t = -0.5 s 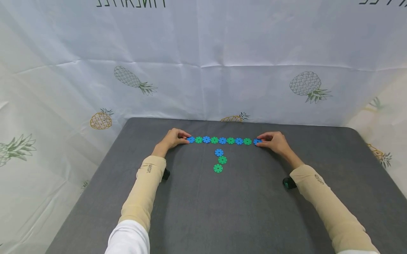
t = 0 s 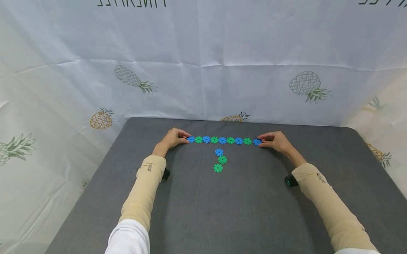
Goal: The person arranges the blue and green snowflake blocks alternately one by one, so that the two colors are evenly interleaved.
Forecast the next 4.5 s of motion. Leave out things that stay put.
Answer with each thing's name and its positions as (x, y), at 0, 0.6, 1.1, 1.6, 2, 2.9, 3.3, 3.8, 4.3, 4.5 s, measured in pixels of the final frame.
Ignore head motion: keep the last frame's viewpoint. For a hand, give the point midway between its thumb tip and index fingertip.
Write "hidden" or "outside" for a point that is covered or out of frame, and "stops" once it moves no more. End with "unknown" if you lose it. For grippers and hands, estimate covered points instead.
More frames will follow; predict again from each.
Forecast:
green snowflake block: (218, 168) (218, 168) (218, 168) (218, 168) (218, 168) (218, 168) (219, 170) (222, 172) (226, 173) (228, 174)
right hand: (260, 143) (259, 142) (260, 141) (258, 137) (249, 146) (218, 169) (217, 172) (218, 173) (224, 175) (225, 177)

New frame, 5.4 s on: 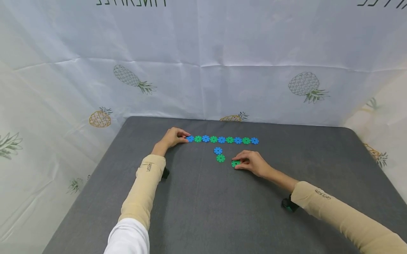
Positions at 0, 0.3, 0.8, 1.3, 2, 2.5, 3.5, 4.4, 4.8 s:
green snowflake block: (236, 164) (238, 165) (242, 160) (252, 148) (268, 140) (265, 140) stops
right hand: (234, 165) (237, 166) (242, 162) (254, 150) (270, 141) (267, 141) (267, 141) (266, 141) (267, 138)

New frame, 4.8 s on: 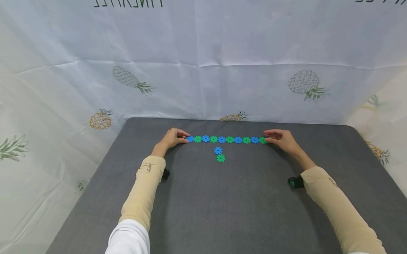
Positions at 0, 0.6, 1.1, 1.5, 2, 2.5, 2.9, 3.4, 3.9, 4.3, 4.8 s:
blue snowflake block: (218, 150) (218, 150) (218, 150) (218, 150) (218, 150) (219, 151) (222, 150) (227, 153) (237, 144) (251, 142) (265, 143)
right hand: (267, 137) (248, 145) (229, 151) (224, 149) (219, 150) (218, 152) (221, 152) (225, 155) (237, 145) (252, 143) (267, 143)

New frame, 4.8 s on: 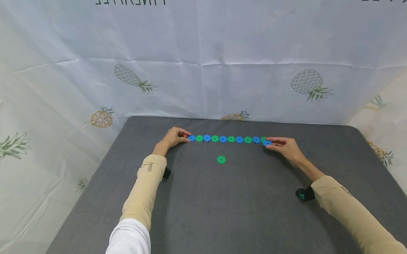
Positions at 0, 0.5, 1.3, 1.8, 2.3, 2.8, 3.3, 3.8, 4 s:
blue snowflake block: (267, 143) (278, 141) (278, 139) (278, 140) (275, 139) stops
right hand: (269, 143) (280, 142) (282, 140) (281, 140) (276, 140) (277, 141) (278, 140) (279, 139) (283, 135)

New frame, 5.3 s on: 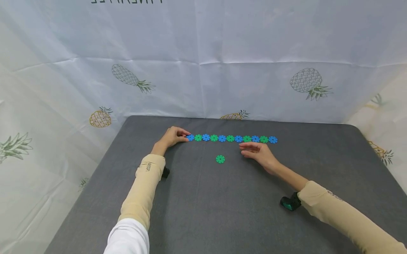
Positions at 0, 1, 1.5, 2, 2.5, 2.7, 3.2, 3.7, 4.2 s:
green snowflake block: (220, 159) (220, 162) (221, 160) (228, 155) (241, 150) (247, 149) (267, 146) (280, 143) (286, 142)
right hand: (242, 150) (219, 164) (220, 162) (227, 158) (241, 152) (248, 150) (270, 148) (283, 144) (289, 144)

